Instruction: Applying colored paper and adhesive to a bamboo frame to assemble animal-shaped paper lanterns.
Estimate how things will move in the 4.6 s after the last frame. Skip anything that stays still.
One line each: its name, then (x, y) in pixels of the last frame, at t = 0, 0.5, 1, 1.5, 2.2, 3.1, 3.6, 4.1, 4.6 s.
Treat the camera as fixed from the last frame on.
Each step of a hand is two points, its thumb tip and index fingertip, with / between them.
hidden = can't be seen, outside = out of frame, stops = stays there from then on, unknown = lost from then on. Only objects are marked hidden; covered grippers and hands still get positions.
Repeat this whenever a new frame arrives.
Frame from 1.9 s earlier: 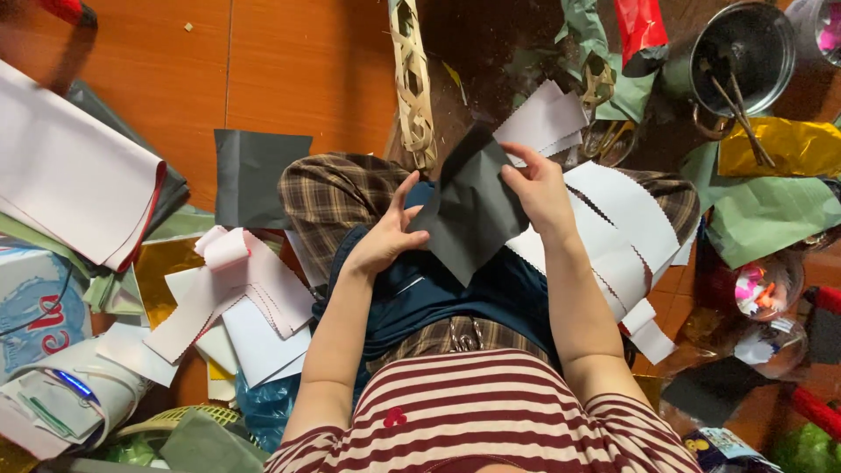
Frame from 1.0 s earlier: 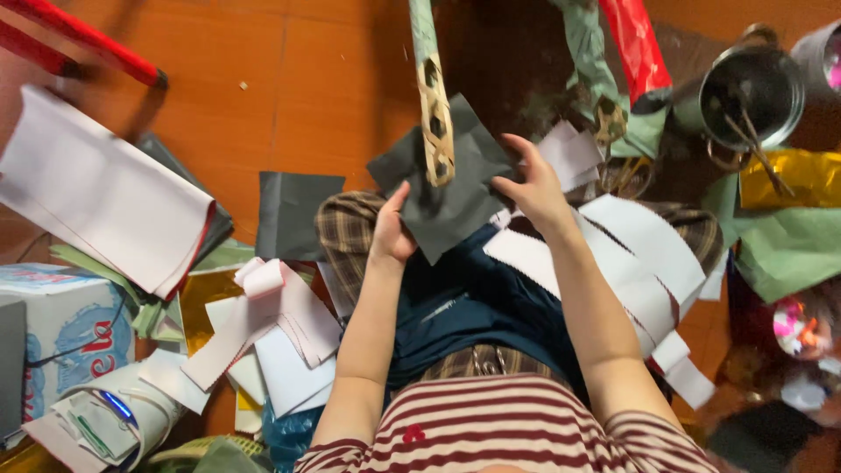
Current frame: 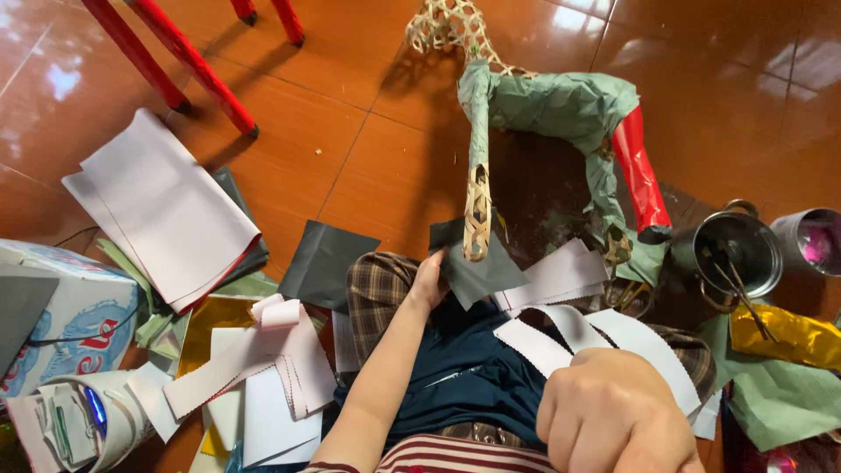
black paper square: (476, 267) (473, 262) (476, 262) (456, 237) (460, 232) (470, 245) (475, 253) (487, 255) (487, 248)
left hand: (446, 246)/(459, 248) (443, 249)/(465, 252) (436, 248)/(461, 250) (434, 242)/(462, 241) (466, 244)/(462, 232) (472, 224)/(464, 219) (478, 224)/(474, 212) (488, 224)/(485, 218) (485, 222)/(491, 227)
right hand: outside/(635, 454) (519, 278)/(540, 250) (543, 275)/(545, 261) (477, 276)/(477, 265) (481, 224)/(486, 223) (480, 226)/(483, 229) (484, 224)/(483, 225) (467, 286)/(461, 275) (493, 236)/(495, 222)

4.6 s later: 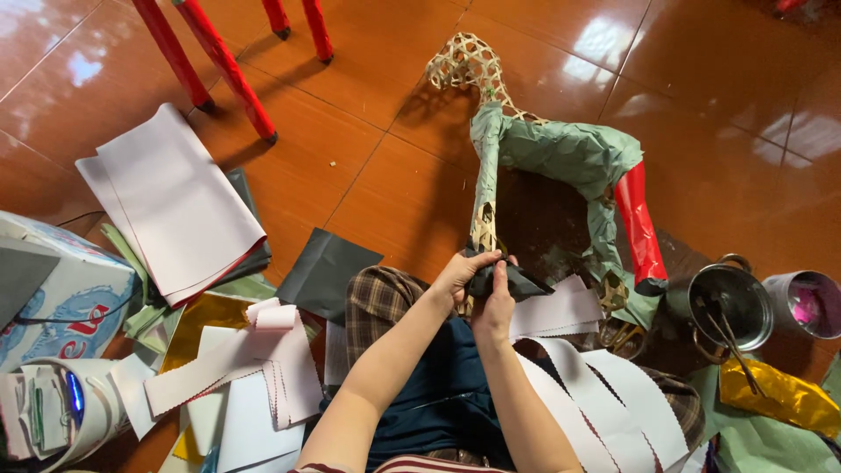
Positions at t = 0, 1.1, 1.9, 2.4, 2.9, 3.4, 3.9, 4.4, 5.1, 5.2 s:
bamboo horse frame with green paper: (548, 148) (554, 139) (497, 222) (515, 233) (588, 191) (601, 165) (566, 148) (546, 165) (566, 174) (566, 174)
black paper square: (497, 277) (479, 270) (477, 282) (481, 285) (477, 283) (480, 286) (479, 282) (476, 286) (489, 303) (489, 303)
red paper strip with white back: (640, 392) (640, 392) (640, 392) (640, 392) (668, 433) (749, 305) (669, 342) (675, 357) (512, 295) (508, 294)
left hand: (498, 252)/(503, 257) (477, 230)/(496, 238) (489, 265)/(485, 271) (481, 263)/(479, 268) (480, 259)/(478, 265) (484, 265)/(482, 271) (493, 258)/(498, 265) (479, 250)/(489, 258) (432, 246)/(453, 255) (432, 250)/(459, 262)
right hand: (504, 265)/(506, 252) (475, 210)/(495, 187) (536, 306)/(542, 291) (555, 364)/(568, 347) (610, 377)/(632, 369) (738, 318)/(738, 319) (683, 296)/(683, 291) (612, 285)/(612, 267) (487, 290)/(479, 270) (490, 287)/(484, 268)

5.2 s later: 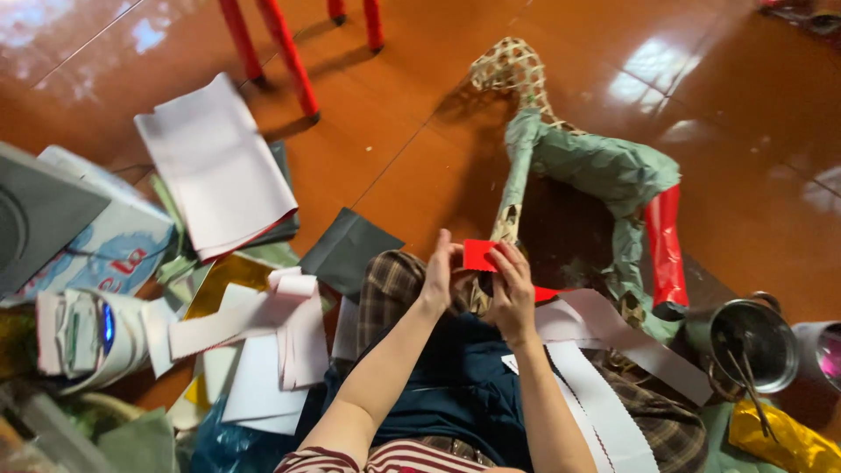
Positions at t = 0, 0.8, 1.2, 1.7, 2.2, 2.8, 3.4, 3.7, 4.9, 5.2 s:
bamboo horse frame with green paper: (585, 160) (570, 158) (585, 158) (515, 200) (583, 186) (589, 155) (594, 162) (592, 164) (507, 219) (507, 229)
red paper strip with white back: (513, 276) (510, 270) (526, 262) (540, 269) (535, 272) (543, 276) (555, 300) (488, 195) (533, 277) (536, 279)
left hand: (443, 231)/(469, 247) (475, 254)/(479, 256) (470, 246)/(472, 256) (478, 252)/(476, 243) (508, 267)/(495, 259) (503, 267)/(495, 252) (509, 263)/(477, 223) (507, 188)/(501, 148) (500, 287)/(486, 267) (488, 292)/(484, 274)
right hand: (496, 271)/(491, 251) (530, 282)/(517, 290) (537, 270)/(533, 260) (535, 273)/(531, 267) (526, 276)/(520, 272) (512, 256)/(507, 247) (503, 244)/(498, 245) (500, 248)/(535, 226) (575, 306)/(561, 314) (492, 269)/(490, 269)

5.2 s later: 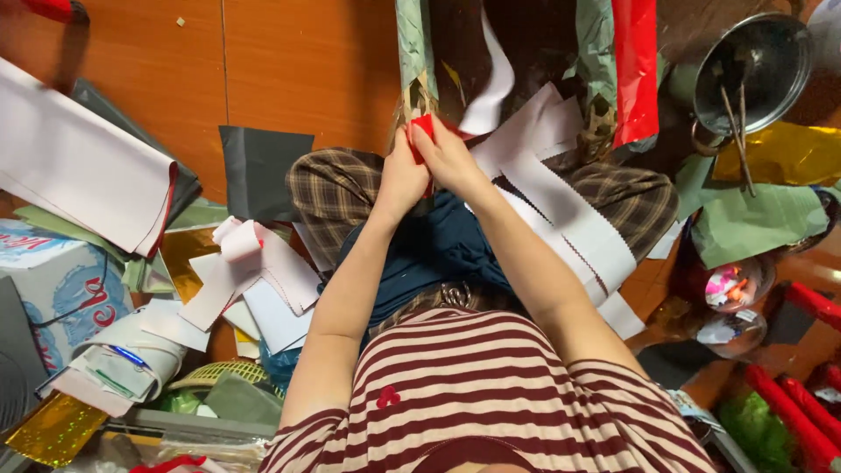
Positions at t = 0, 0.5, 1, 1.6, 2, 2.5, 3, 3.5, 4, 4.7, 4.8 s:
bamboo horse frame with green paper: (415, 59) (413, 53) (412, 52) (399, 54) (403, 38) (402, 28) (405, 17) outside outside outside outside
red paper strip with white back: (473, 116) (428, 132) (365, 115) (421, 21) (451, 99) (454, 87) (378, 91) (436, 36) (427, 50) (397, 75) (393, 64)
left hand: (426, 154)/(415, 131) (452, 172)/(394, 111) (365, 150)/(371, 153) (445, 64)/(434, 42) (429, 103)/(398, 84) (418, 117)/(382, 76) (365, 77)/(298, 36) (437, 30)/outside (427, 77)/(392, 48) (431, 102)/(370, 39) (375, 35)/outside
right hand: (414, 129)/(415, 125) (404, 100)/(398, 104) (398, 101)/(399, 101) (410, 109)/(422, 92) (434, 97)/(428, 100) (394, 83)/(392, 89) (402, 71)/(387, 87) (423, 62)/(418, 64) (432, 76)/(428, 84) (396, 34)/(391, 45) (400, 32)/(394, 41)

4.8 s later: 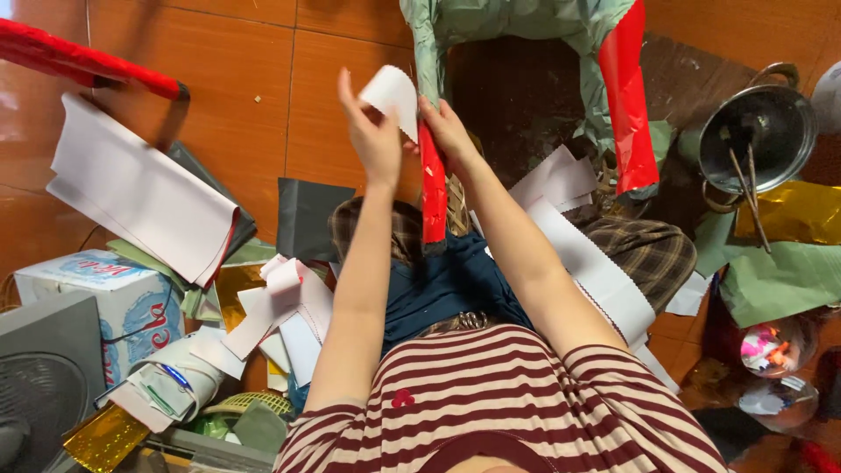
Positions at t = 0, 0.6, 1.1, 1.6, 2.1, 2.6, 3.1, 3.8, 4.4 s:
bamboo horse frame with green paper: (513, 18) outside outside (487, 31) (467, 38) (459, 45) (464, 42) (466, 36) (461, 33)
red paper strip with white back: (414, 125) (433, 93) (428, 166) (425, 196) (421, 216) (421, 210) stops
wooden glue brush: (746, 193) (746, 193) (746, 193) (746, 193) (724, 194) (709, 194) (690, 196) (705, 175) (636, 117)
left hand: (399, 102)/(341, 66) (429, 112)/(395, 79) (439, 118)/(414, 92) (403, 104)/(365, 72) (409, 118)/(407, 90) (410, 121)/(414, 113) (412, 115)/(418, 115) (412, 120)/(416, 109) (413, 120)/(405, 92)
right hand: (421, 98)/(417, 104) (437, 91)/(429, 93) (419, 77)/(416, 105) (419, 98)/(407, 100) (723, 170)/(732, 166) (725, 220)/(730, 213) (702, 225)/(706, 216) (697, 217)/(698, 214) (603, 186)/(618, 169)

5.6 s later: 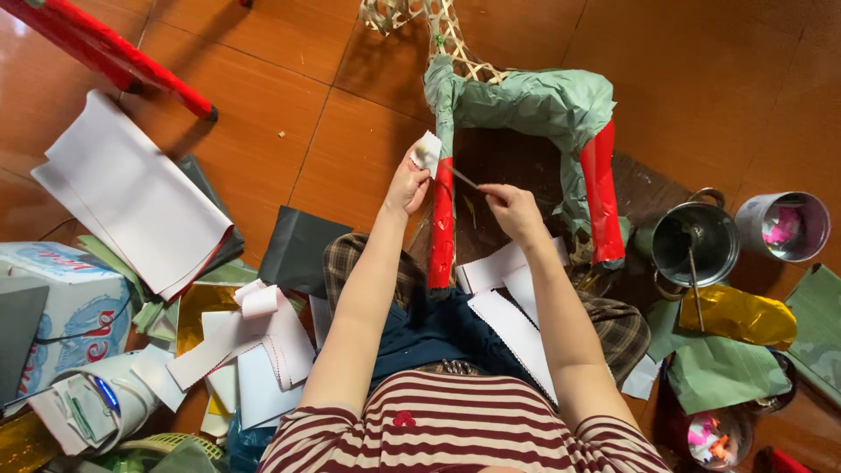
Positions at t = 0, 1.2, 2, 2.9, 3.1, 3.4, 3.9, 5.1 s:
bamboo horse frame with green paper: (513, 101) (485, 122) (497, 91) (506, 111) (509, 106) (517, 86) outside (452, 105)
black paper square: (438, 294) (438, 294) (438, 294) (438, 294) (438, 294) (482, 199) (514, 204) (473, 238)
red paper strip with white back: (442, 223) (422, 226) (435, 217) (444, 223) (449, 212) (473, 137) (529, 99) (486, 167)
wooden glue brush: (456, 173) (664, 277) (664, 277) (664, 277) (664, 277) (664, 277) (664, 277) hidden
left hand: (432, 174)/(428, 137) (402, 152)/(427, 148) (448, 192)/(428, 166) (438, 189)/(412, 187) (408, 196)/(403, 195) (456, 215)/(462, 222) (402, 180)/(429, 134) (431, 183)/(445, 183)
right hand: (487, 195)/(482, 185) (428, 168)/(438, 172) (447, 150)/(447, 162) (466, 148)/(437, 153) (469, 224)/(439, 229) (490, 156)/(464, 167) (543, 196)/(508, 179) (666, 422)/(672, 425)

